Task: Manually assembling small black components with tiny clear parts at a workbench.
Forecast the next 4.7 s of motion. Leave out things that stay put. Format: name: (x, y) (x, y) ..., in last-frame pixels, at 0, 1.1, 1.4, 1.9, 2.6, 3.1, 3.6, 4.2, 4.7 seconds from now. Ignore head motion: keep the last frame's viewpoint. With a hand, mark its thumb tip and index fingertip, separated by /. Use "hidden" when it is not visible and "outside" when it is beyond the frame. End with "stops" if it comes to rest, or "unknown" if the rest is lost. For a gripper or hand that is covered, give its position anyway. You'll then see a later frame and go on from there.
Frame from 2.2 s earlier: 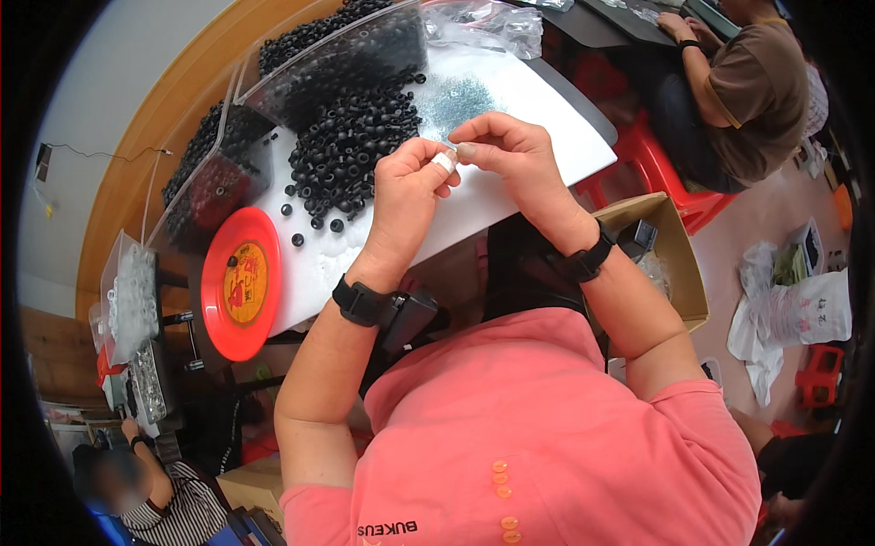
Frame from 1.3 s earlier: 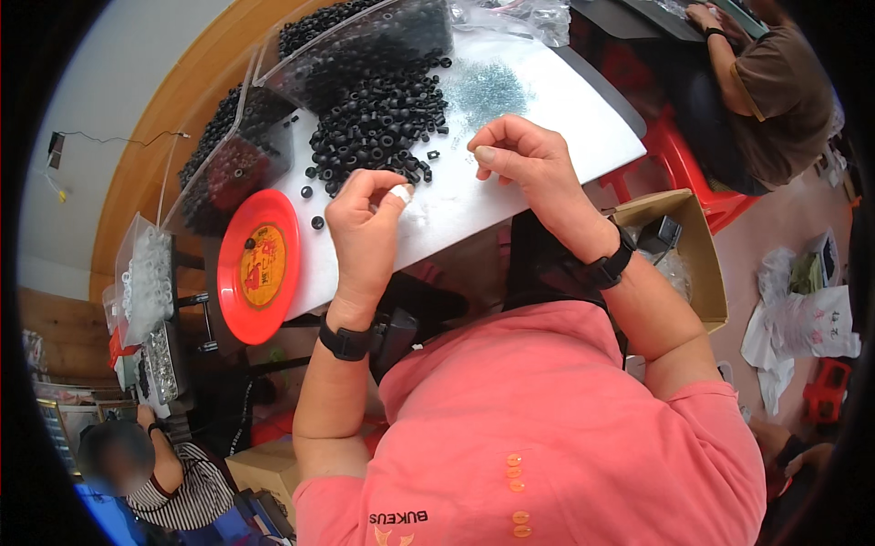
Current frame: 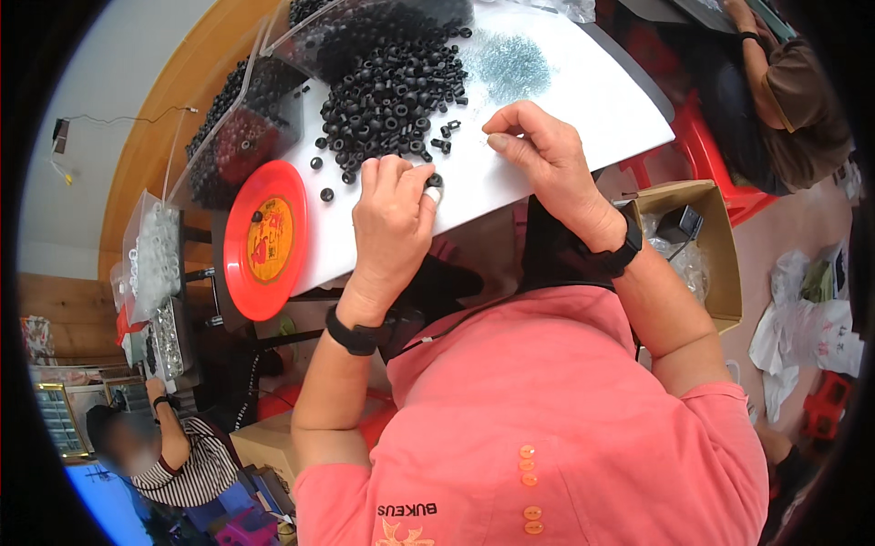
small black plastic insert: hidden hidden hidden hidden hidden (464, 126) (487, 141) (496, 141) (438, 167)
right hand: (493, 141)/(494, 132) (484, 167)/(489, 158) (455, 179)/(457, 169) (454, 186)/(458, 178) (465, 197)/(450, 181) (475, 117)/(466, 116) (499, 138)/(494, 135) (505, 138)/(502, 134) (447, 166)/(449, 158)

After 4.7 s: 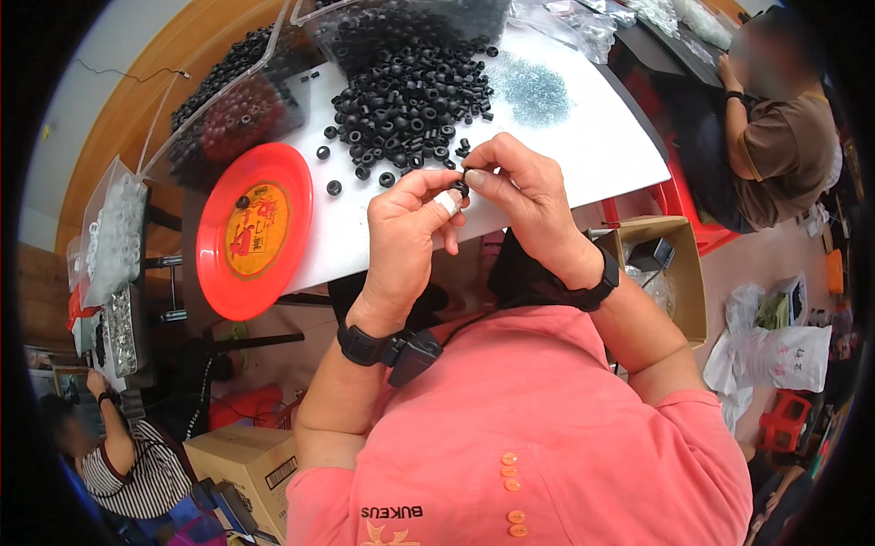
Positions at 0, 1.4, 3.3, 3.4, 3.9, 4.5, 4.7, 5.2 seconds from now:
black plastic ring: (461, 190) (462, 194) (241, 202) stops
black plastic ring: (387, 179) (387, 179) (384, 177) (392, 188) (395, 200) (443, 208) (442, 202) (457, 200)
left hand: (454, 192)/(461, 175) (458, 191)/(465, 178) (376, 184)/(376, 169) (387, 196)/(389, 184) (382, 207)/(391, 190) (434, 210)/(443, 192) (433, 206)/(445, 187) (435, 190)/(457, 177)
right hand: (474, 175)/(477, 168) (466, 206)/(476, 191) (518, 165)/(515, 160) (517, 162)/(518, 157) (495, 184)/(490, 177) (469, 200)/(466, 191) (473, 201)/(467, 194) (480, 209)/(477, 200)

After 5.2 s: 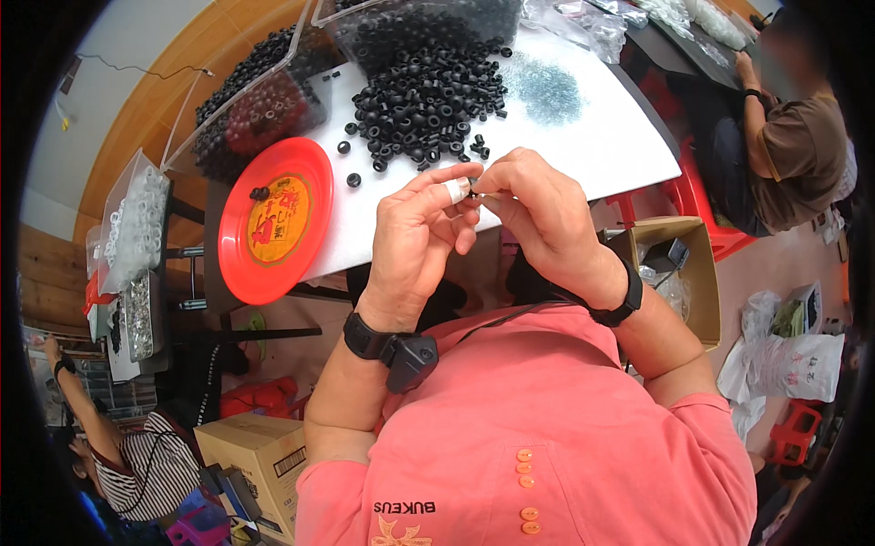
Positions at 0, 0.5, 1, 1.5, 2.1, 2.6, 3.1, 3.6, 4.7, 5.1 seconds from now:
black plastic ring: (470, 191) (487, 198) (463, 181) (450, 178) (461, 187) (469, 186) (486, 182) (489, 187) stops
small black plastic insert: hidden hidden (482, 153) (491, 140) (534, 154) (518, 157) (514, 155) hidden (494, 177) (497, 179)
left hand: (450, 183)/(472, 171) (469, 195)/(486, 181) (451, 183)/(466, 170) (441, 181)/(457, 162) (453, 190)/(468, 174) (461, 190)/(474, 176) (479, 187)/(490, 169) (482, 192)/(491, 177) (484, 190)/(489, 175) (489, 196)/(492, 180)
right hand: (492, 200)/(490, 191) (500, 199)/(503, 187) (517, 154)/(516, 143) (504, 140)/(494, 133) (549, 151)/(547, 150) (526, 154)/(531, 152) (523, 157)/(523, 154) (519, 159)/(526, 154) (501, 181)/(496, 172) (507, 183)/(501, 174)

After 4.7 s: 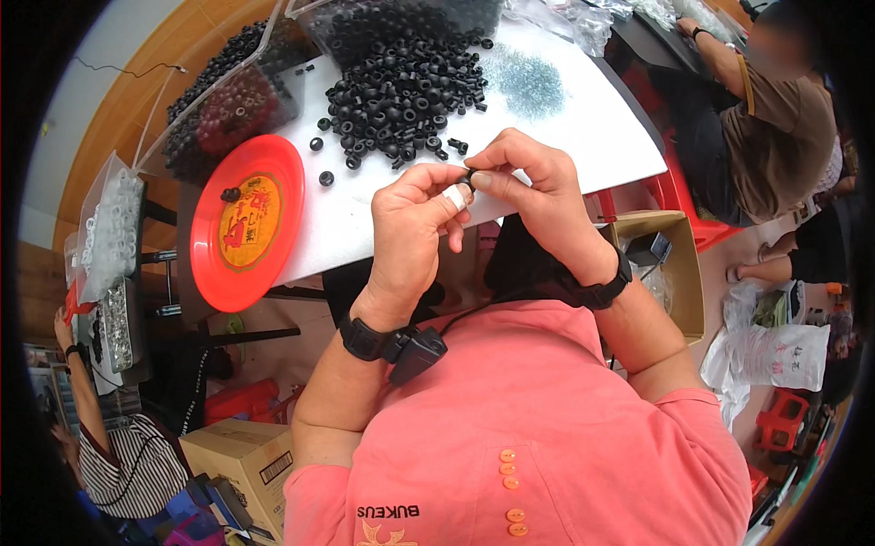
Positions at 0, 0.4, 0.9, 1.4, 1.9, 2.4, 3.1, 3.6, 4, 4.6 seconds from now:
black plastic ring: (466, 186) (469, 187) (463, 188) (465, 191) (463, 190) (469, 194) (490, 208) (400, 205) (328, 206) (242, 212)
small black plastic insert: (472, 173) (476, 176) (468, 177) (470, 184) (471, 183) (478, 192) (498, 209) hidden hidden hidden
left hand: (461, 186)/(467, 171) (467, 192)/(470, 176) (461, 193)/(466, 176) (461, 193)/(466, 178) (462, 192)/(465, 178) (463, 193)/(473, 182) (481, 207)/(495, 209) (463, 217)/(476, 223) (296, 213)/(303, 200) (432, 159)/(451, 141)
right hand: (479, 177)/(475, 168) (486, 179)/(479, 170) (480, 180)/(473, 176) (481, 181)/(482, 178) (484, 187)/(485, 179) (486, 213)/(494, 193) (487, 219)/(511, 212) (461, 226)/(483, 223) (491, 183)/(487, 164) (530, 126)/(526, 125)

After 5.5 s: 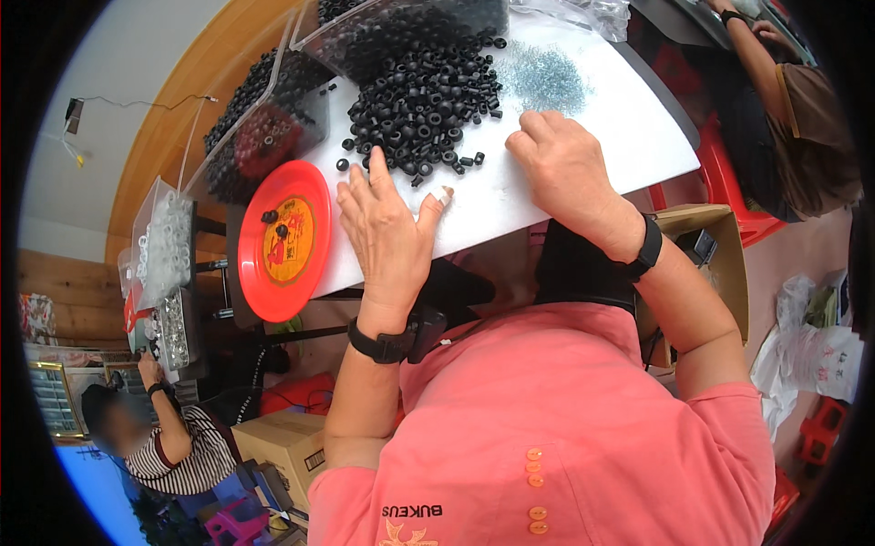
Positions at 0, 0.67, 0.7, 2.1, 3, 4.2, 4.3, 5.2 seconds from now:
black plastic ring: hidden (420, 212) (420, 212) (421, 213) (467, 236) (443, 209) (443, 208) (478, 197)
small black plastic insert: hidden (485, 159) (485, 159) (485, 159) (485, 159) (485, 159) (483, 159) (508, 158)
left hand: (426, 194)/(367, 153) (444, 208)/(409, 162) (446, 212)/(408, 166) (412, 221)/(421, 206) (462, 226)/(475, 211) (431, 213)/(444, 193) (431, 214)/(444, 194) (468, 203)/(478, 178)
right hand: (528, 156)/(526, 154) (536, 162)/(524, 157) (537, 162)/(523, 157) (499, 213)/(482, 199) (480, 249)/(452, 216) (506, 138)/(516, 135) (499, 147)/(509, 145) (517, 157)/(519, 151)

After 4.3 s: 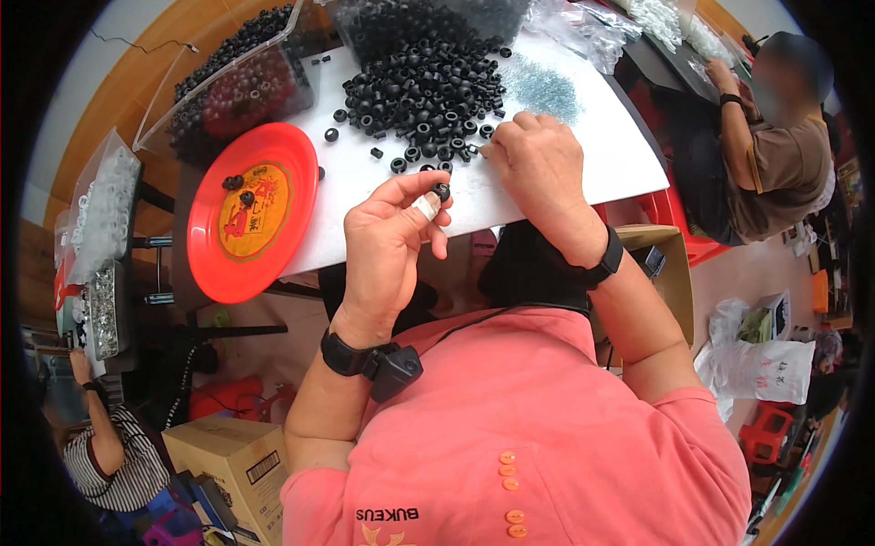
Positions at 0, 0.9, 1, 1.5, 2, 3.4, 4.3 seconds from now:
black plastic ring: (442, 191) (484, 185) (491, 185) (488, 183) (486, 186) (498, 189) (497, 203)
small black plastic insert: (484, 152) (506, 155) (507, 157) (504, 169) (497, 178) (506, 183) hidden
left hand: (431, 195)/(443, 178) (473, 188)/(484, 166) (481, 188)/(493, 172) (477, 187)/(486, 172) (477, 186)/(486, 174) (481, 184)/(494, 194) (484, 197)/(491, 205)
right hand: (493, 145)/(503, 144) (507, 157)/(510, 152) (510, 159)/(511, 153) (504, 177)/(505, 167) (501, 181)/(504, 172) (497, 196)/(515, 183) (492, 208)/(511, 197)

